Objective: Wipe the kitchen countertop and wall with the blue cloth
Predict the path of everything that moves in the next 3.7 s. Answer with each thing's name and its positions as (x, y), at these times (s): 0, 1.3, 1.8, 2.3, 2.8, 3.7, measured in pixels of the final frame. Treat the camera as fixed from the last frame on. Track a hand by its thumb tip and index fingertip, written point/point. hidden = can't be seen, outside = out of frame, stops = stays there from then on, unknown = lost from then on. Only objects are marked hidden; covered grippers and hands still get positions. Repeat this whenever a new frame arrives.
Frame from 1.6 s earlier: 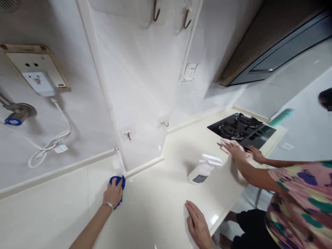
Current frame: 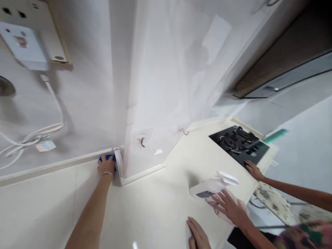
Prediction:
blue cloth: (107, 162) outside (168, 224) (132, 199) outside outside
left hand: (112, 160)/(112, 156) (159, 246)/(154, 222) unknown
right hand: (189, 240)/(189, 227) (192, 246)/(189, 224) (166, 225)/(164, 209) (122, 206)/(131, 187) outside outside

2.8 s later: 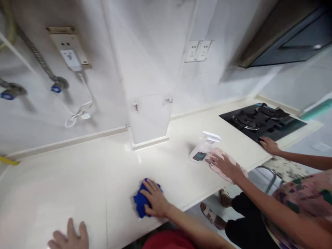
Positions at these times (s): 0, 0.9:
blue cloth: (146, 199) (108, 212)
left hand: (81, 224)/(70, 221) (76, 235)/(69, 228)
right hand: (147, 207)/(141, 191) (107, 223)/(100, 206)

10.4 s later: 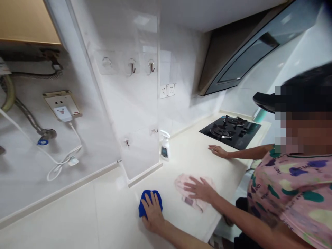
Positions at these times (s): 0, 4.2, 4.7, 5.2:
blue cloth: (150, 204) (151, 236) (137, 242) (124, 239)
right hand: (143, 218)/(142, 200) outside/(142, 235) outside/(125, 238) (147, 225)/(142, 221)

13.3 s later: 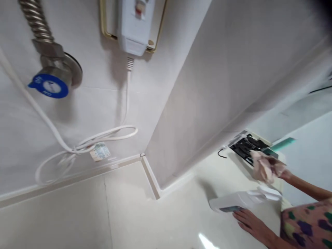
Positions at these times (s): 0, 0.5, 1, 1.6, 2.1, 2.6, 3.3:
blue cloth: hidden hidden (79, 197) (143, 191) (148, 189) (144, 177) (158, 225)

